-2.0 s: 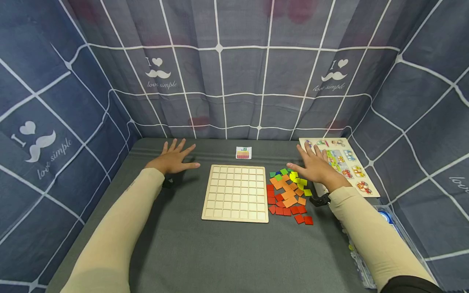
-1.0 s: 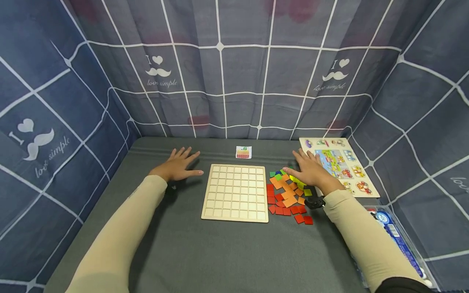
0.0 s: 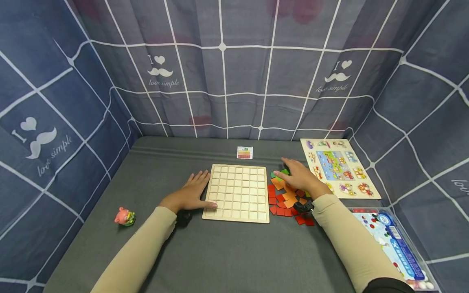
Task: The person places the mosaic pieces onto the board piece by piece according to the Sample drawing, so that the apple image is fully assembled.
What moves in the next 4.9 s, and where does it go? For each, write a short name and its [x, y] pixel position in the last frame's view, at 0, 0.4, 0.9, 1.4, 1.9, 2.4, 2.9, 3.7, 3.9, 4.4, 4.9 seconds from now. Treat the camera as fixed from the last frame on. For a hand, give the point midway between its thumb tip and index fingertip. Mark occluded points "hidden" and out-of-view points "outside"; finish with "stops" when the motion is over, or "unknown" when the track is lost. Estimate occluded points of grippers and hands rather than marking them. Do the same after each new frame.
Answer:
dark green quarter-circle tile: [273, 175] [273, 175] [273, 175] [273, 175] hidden hidden hidden [265, 168] [262, 168] [254, 168] [251, 168]
right hand: [277, 166] [276, 168] [272, 173] [270, 174] [270, 175] [269, 175] [268, 175] [264, 169] [261, 169] [254, 168] [251, 168]

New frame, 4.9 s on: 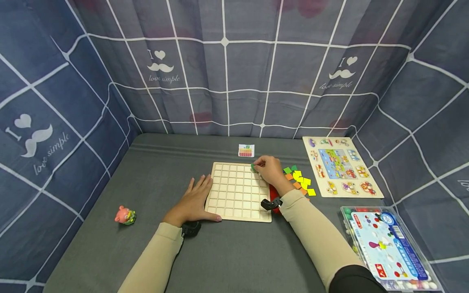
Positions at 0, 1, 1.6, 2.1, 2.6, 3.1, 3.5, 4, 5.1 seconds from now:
dark green quarter-circle tile: [253, 167] [246, 167] [245, 167] [243, 169] stops
right hand: [253, 166] [245, 166] [244, 165] [241, 166] stops

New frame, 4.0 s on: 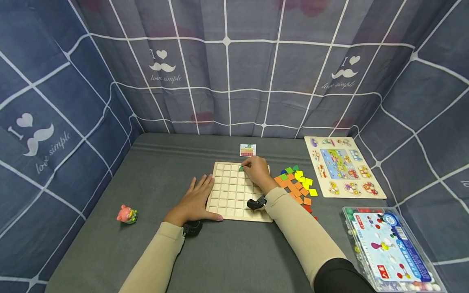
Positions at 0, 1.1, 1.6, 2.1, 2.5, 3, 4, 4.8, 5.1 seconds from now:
right hand: [240, 167] [241, 169] [243, 169] [245, 168] [257, 164] [277, 163] [289, 170] [286, 170] [284, 167]

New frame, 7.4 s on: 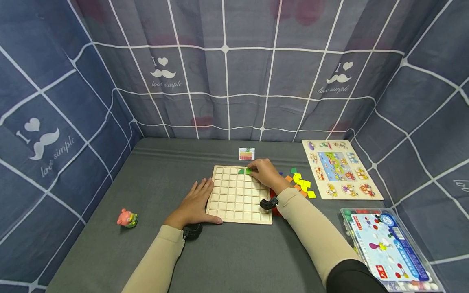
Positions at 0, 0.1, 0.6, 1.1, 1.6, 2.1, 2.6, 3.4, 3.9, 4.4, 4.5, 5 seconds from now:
right hand: [247, 171] [247, 171] [246, 171] [247, 172] [246, 172] [247, 172] [249, 170] [278, 169] [283, 179] stops

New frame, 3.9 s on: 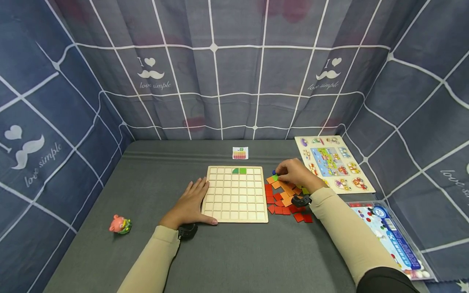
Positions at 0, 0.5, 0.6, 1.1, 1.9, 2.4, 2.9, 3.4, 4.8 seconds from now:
light green square tile: [276, 177] [276, 177] [276, 177] [275, 177] [274, 175] [273, 175] [271, 173] [260, 171] [237, 176]
right hand: [277, 177] [275, 178] [274, 178] [273, 178] [272, 176] [271, 175] [268, 173] [258, 172] [235, 177]

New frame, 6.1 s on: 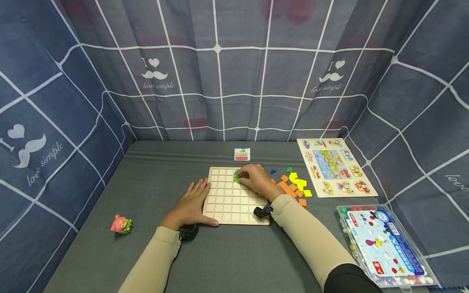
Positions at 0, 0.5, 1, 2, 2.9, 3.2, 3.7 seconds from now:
right hand: [235, 179] [259, 170] [285, 166] [286, 170] [285, 168] [284, 168] [280, 168]

